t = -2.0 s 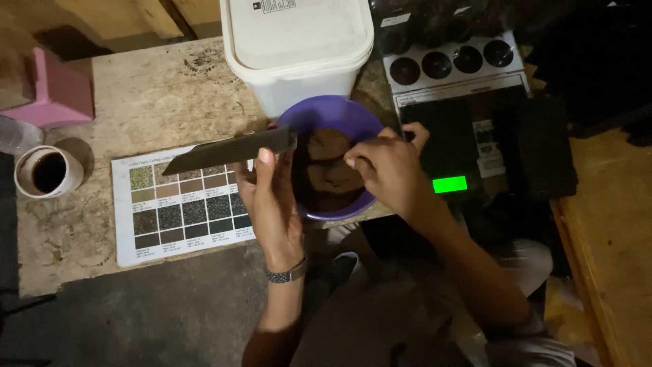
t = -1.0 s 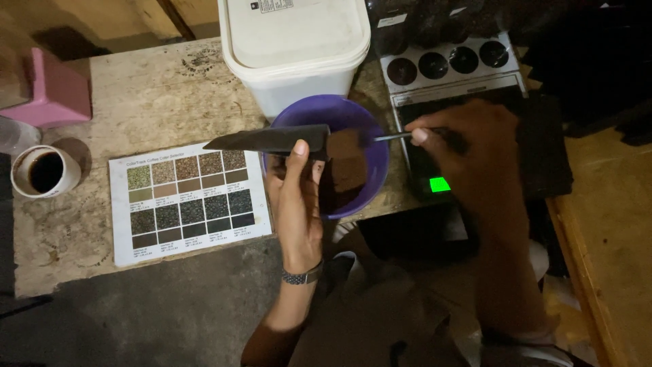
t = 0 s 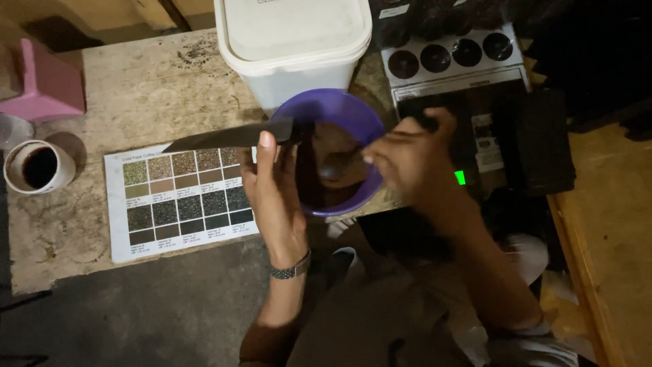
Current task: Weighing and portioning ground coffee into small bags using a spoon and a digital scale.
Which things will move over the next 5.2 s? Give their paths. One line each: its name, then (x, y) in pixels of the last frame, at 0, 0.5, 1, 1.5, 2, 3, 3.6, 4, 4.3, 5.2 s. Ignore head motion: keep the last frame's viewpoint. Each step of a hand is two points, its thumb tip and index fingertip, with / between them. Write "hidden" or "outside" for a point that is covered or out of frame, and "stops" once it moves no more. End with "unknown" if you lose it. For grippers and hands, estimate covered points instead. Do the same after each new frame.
black coffee pouch: (232, 138) (241, 138) (268, 136) (283, 138) (314, 146) (322, 150) (343, 125) (338, 131) (334, 140) (474, 101)
metal spoon: (351, 163) (361, 157) (395, 135) (356, 132) (393, 144) hidden (386, 158) stops
left hand: (270, 130)/(253, 125) (277, 132)/(262, 128) (304, 141)/(291, 116) (318, 144)/(308, 119) (312, 148)/(337, 167) (283, 149)/(352, 153) (313, 167)/(314, 123) (340, 163)/(275, 107) (344, 165)/(299, 105) (344, 154)/(294, 113)
right hand: (365, 156)/(371, 160) (372, 155)/(377, 152) (425, 129)/(428, 128) (366, 136)/(368, 134) (437, 135)/(437, 138) (362, 146)/(358, 141) (399, 102)/(404, 96) (392, 108)/(396, 103) (382, 108)/(380, 107) (546, 83)/(550, 82)

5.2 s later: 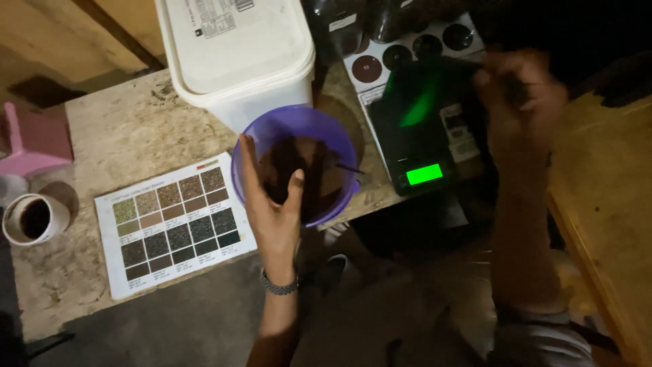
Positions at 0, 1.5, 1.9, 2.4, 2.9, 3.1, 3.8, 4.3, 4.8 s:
black coffee pouch: (428, 97) (418, 114) (418, 114) (418, 114) (418, 114) (424, 111) (411, 99) (289, 148) (191, 173)
metal spoon: (344, 168) (344, 168) (344, 168) (344, 168) (344, 168) (344, 168) (344, 168) (336, 163) (328, 159)
left hand: (296, 170)/(241, 139) (318, 163)/(281, 136) (315, 165)/(280, 136) (315, 163)/(282, 137) (314, 165)/(286, 140) (314, 169)/(286, 142) (325, 171)/(319, 151) (227, 163)/(313, 149) (186, 191)/(211, 150)
right hand: (478, 73)/(482, 72) (486, 136)/(528, 108) (485, 128)/(530, 112) (481, 135)/(510, 128) (502, 102)/(514, 97) (481, 92)/(497, 79) (463, 77)/(469, 77) (334, 148)/(333, 147) (347, 164)/(342, 167)

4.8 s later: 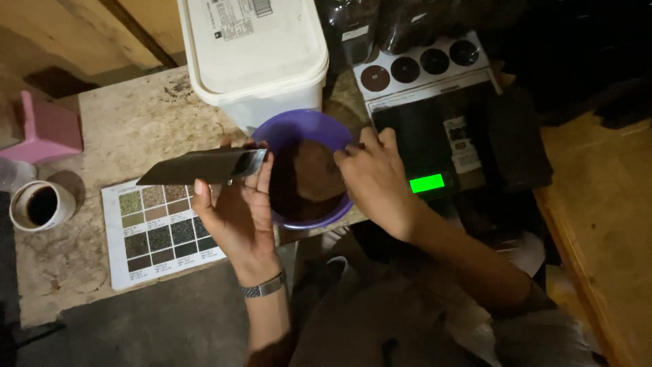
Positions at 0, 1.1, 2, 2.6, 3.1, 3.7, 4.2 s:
black coffee pouch: (202, 167) (209, 169) (266, 159) (271, 162) (347, 138) (441, 109) (431, 118)
metal spoon: (337, 161) (333, 157) (323, 146) (346, 157) hidden hidden hidden
left hand: (202, 182)/(227, 145) (213, 178)/(224, 151) (272, 165)/(283, 145) (256, 178)/(277, 141) (281, 162)/(351, 149) (326, 166)/(293, 138) (334, 166)/(299, 139)
right hand: (355, 167)/(350, 170) (338, 160)/(342, 163) (322, 149)/(322, 147) (342, 158)/(344, 149) (383, 125)/(382, 120) (495, 95)/(499, 83) (489, 92)/(490, 88)

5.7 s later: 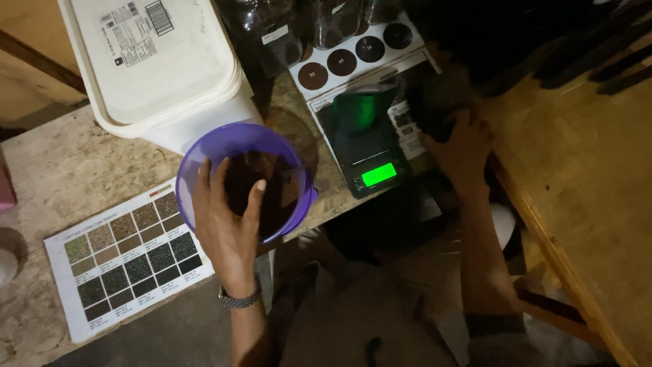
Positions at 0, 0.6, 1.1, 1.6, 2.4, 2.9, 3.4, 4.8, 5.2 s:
black coffee pouch: (359, 114) (359, 114) (359, 114) (358, 119) (392, 135) (482, 138) (575, 134) (532, 87) (537, 85)
left hand: (265, 180)/(227, 162) (264, 176)/(228, 157) (263, 173)/(232, 152) (342, 119)/(316, 86) (396, 117)/(390, 112) (495, 123)/(495, 120) (589, 123)/(588, 123) (520, 128)/(509, 106) (530, 113)/(527, 84)
right hand: (424, 135)/(453, 122) (423, 132)/(463, 118) (428, 136)/(464, 103) (383, 108)/(393, 82) (419, 114)/(427, 106) (519, 130)/(544, 134) (534, 169)/(616, 131) (500, 107)/(541, 82) (508, 105)/(552, 81)

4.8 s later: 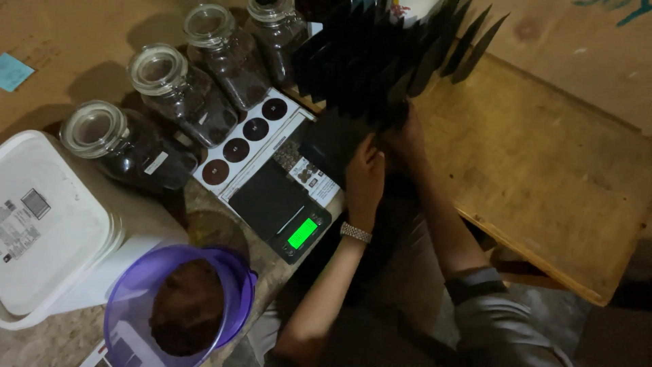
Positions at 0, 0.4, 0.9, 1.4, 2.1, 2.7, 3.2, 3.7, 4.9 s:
black coffee pouch: hidden hidden hidden hidden (338, 149) (276, 166) (269, 172) (268, 166) (283, 193)
left hand: (382, 152)/(370, 135) (385, 136)/(375, 114) (395, 119)/(388, 87) (340, 160)/(330, 139) (292, 185)/(278, 169) (289, 187)/(295, 188) (287, 197)/(290, 196) (292, 193)/(287, 203) (254, 194)/(269, 195)
right hand: (382, 127)/(401, 97) (384, 126)/(403, 97) (391, 117)/(404, 94) (379, 120)/(408, 91) (339, 186)/(365, 128) (336, 173)/(347, 153) (313, 188)/(312, 178) (325, 185)/(325, 186) (301, 194)/(299, 188)

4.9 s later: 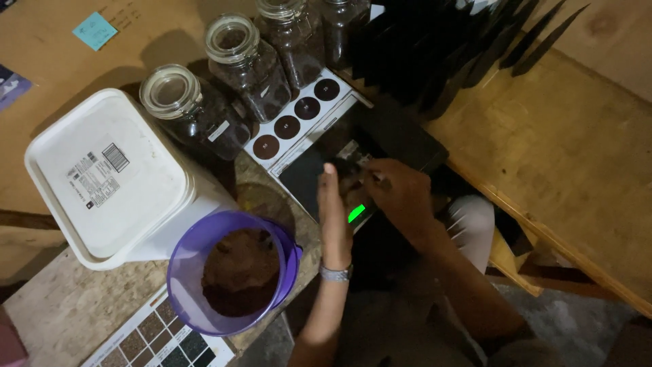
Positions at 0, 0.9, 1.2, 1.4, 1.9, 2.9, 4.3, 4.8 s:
black coffee pouch: (351, 168) (370, 158) (394, 142) (392, 141) (393, 143) (397, 147) (200, 261) (133, 322)
left hand: (330, 164)/(333, 170) (321, 168)/(328, 166) (343, 175)/(347, 168) (343, 173)/(352, 172) (345, 178)/(352, 174) (352, 185)/(347, 176) (239, 299)/(229, 251) (175, 327)/(129, 297)
right hand: (368, 170)/(367, 164) (392, 160)/(392, 157) (427, 108)/(437, 133) (437, 105)/(442, 129) (430, 106)/(438, 131) (433, 114)/(442, 135) (272, 285)/(268, 273) (240, 284)/(215, 278)

